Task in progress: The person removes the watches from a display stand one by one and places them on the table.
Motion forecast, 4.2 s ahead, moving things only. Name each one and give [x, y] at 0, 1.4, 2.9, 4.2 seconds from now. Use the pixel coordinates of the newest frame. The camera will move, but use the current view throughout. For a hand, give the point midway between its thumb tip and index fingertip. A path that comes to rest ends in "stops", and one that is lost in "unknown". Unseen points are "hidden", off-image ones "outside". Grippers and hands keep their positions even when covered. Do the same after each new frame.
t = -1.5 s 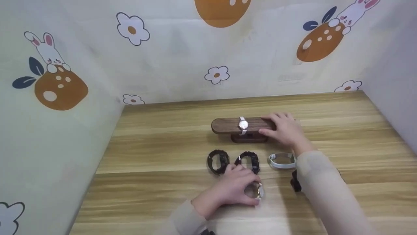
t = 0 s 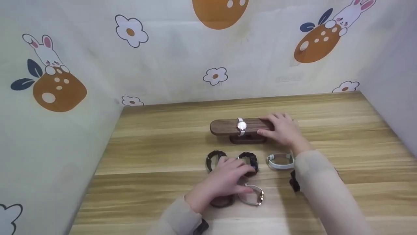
left hand: [251, 182] [240, 146] [238, 130] [241, 129]

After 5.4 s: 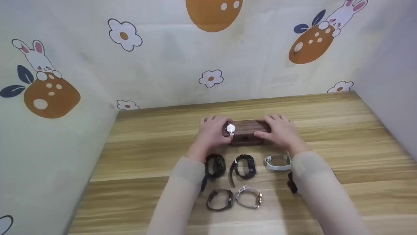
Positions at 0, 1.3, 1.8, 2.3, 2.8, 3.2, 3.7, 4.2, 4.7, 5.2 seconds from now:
round white-faced watch with white strap: [231, 129] [218, 130] [217, 130] [217, 130] [216, 129] [215, 128] [213, 129] stops
left hand: [229, 131] [216, 133] [216, 132] [216, 133] [215, 133] [215, 131] [212, 133] stops

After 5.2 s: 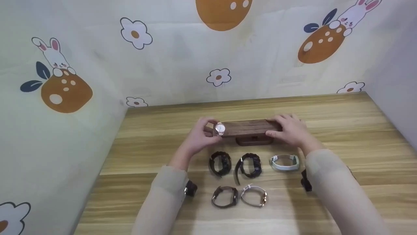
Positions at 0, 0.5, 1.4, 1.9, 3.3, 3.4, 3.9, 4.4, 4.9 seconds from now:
round white-faced watch with white strap: [218, 129] [232, 134] [251, 144] [257, 149] [270, 163] [271, 164] [274, 168] [277, 170] [281, 176]
left hand: [218, 133] [231, 138] [251, 149] [256, 153] [270, 167] [271, 167] [274, 172] [277, 176] [279, 180]

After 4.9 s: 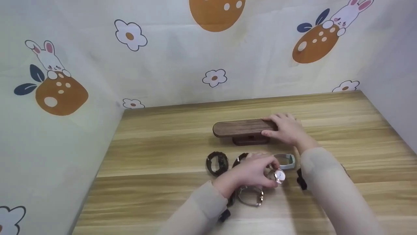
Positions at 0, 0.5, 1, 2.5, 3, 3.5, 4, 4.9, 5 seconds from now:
round white-faced watch with white strap: [277, 176] [280, 180] [279, 185] [281, 189] stops
left hand: [275, 180] [277, 184] [279, 187] [280, 184] [278, 178] [277, 177] [274, 174] [266, 169] [266, 168]

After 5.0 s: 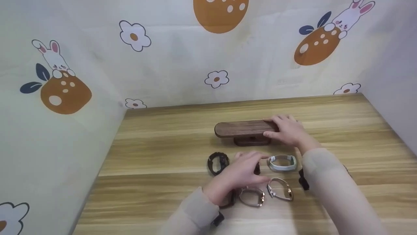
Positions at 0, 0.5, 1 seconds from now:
left hand: [267, 169] [261, 164] [245, 152]

